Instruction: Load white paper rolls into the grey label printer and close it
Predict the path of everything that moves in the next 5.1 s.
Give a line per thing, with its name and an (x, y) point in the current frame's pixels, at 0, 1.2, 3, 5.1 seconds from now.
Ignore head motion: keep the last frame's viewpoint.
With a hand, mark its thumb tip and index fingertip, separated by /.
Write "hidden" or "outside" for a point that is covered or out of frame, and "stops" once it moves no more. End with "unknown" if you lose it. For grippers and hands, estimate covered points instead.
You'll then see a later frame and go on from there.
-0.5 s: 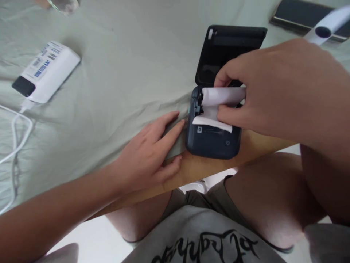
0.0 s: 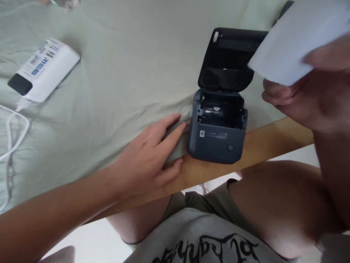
dark grey label printer: (218, 124) (216, 123) (205, 114) (205, 114)
thick white paper roll with small core: (304, 47) (268, 84) stops
left hand: (174, 156)/(187, 125) (174, 157)/(195, 118) (171, 162)/(187, 128) (169, 162)/(192, 127)
right hand: (265, 67)/(260, 63) (259, 118)/(238, 105) unknown

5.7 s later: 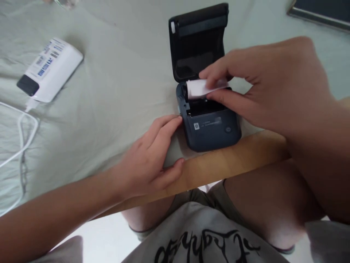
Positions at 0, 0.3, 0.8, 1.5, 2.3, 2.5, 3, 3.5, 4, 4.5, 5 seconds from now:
dark grey label printer: (208, 113) (208, 113) (208, 113) (208, 113) (204, 109) (203, 110) (206, 111) (206, 112) (206, 112) (202, 123) (203, 122)
thin white paper roll with wide black core: (207, 88) (201, 109) (210, 112) (212, 113) (204, 113) (209, 123) (206, 141) stops
left hand: (173, 152)/(189, 118) (176, 154)/(188, 108) (170, 150)/(204, 138) (170, 150)/(204, 139) (170, 148)/(198, 137) (170, 151)/(201, 136) (172, 151)/(200, 116) (173, 152)/(192, 115) (173, 152)/(182, 108) (177, 164)/(184, 114) (177, 175)/(173, 112)
right hand: (209, 92)/(199, 88) (212, 114)/(210, 121) (210, 81)/(183, 22) (219, 79)/(201, 20) (231, 30)/(211, 13) (247, 44)/(204, 34) (204, 104)/(186, 75) (203, 96)/(185, 83) (227, 120)/(202, 77) (228, 131)/(203, 99) (232, 134)/(206, 86)

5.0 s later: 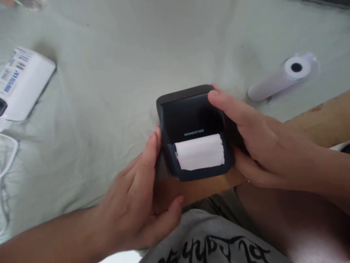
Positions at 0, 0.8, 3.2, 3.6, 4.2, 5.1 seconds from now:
thick white paper roll with small core: (278, 80) (278, 80) (278, 80) (281, 84) hidden (187, 142)
thin white paper roll with wide black core: (200, 152) (200, 152) hidden (329, 44) stops
left hand: (172, 192)/(154, 130) (166, 168)/(171, 127) (166, 167)/(170, 128) (166, 166)/(170, 129) (165, 166)/(170, 130) (162, 167)/(189, 146)
right hand: (230, 142)/(191, 94) (212, 120)/(223, 95) unknown

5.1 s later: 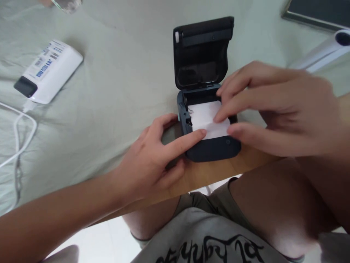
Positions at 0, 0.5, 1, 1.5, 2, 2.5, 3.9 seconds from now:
dark grey label printer: (208, 121) (210, 122) (209, 122) (209, 114) (203, 109) (205, 111) (210, 117)
thick white paper roll with small core: (208, 117) (214, 135) (217, 133) stops
left hand: (172, 154)/(202, 132) (173, 154)/(205, 143) (179, 151)/(197, 113) (178, 141)/(189, 99) (175, 144)/(176, 95) (176, 152)/(177, 98) (180, 153)/(184, 110)
right hand: (213, 121)/(210, 122) (227, 58)/(234, 66) (204, 113)/(206, 88) (224, 79)/(219, 76) (216, 77)/(212, 77) (226, 87)/(214, 76) (230, 96)/(218, 82)

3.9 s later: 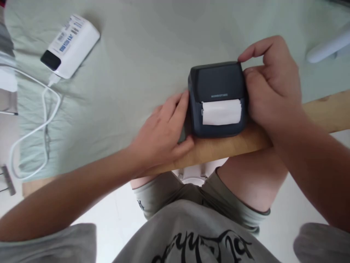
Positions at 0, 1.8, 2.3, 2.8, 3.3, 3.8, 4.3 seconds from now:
dark grey label printer: (218, 99) (218, 101) (216, 99) (214, 92) (212, 94) (215, 99) (214, 99)
left hand: (185, 134)/(193, 93) (187, 139)/(182, 87) (191, 131)/(195, 81) (187, 136)/(189, 98) (185, 135)/(189, 91) (179, 135)/(192, 97) (182, 135)/(189, 86)

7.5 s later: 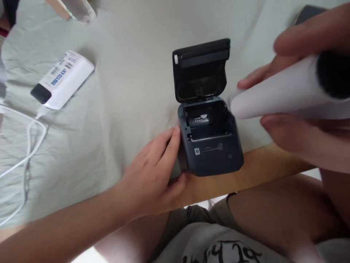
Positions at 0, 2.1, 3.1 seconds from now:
thin white paper roll with wide black core: (290, 89) (214, 152) (216, 153)
left hand: (175, 166)/(185, 124) (174, 168)/(202, 151) (176, 167)/(183, 121)

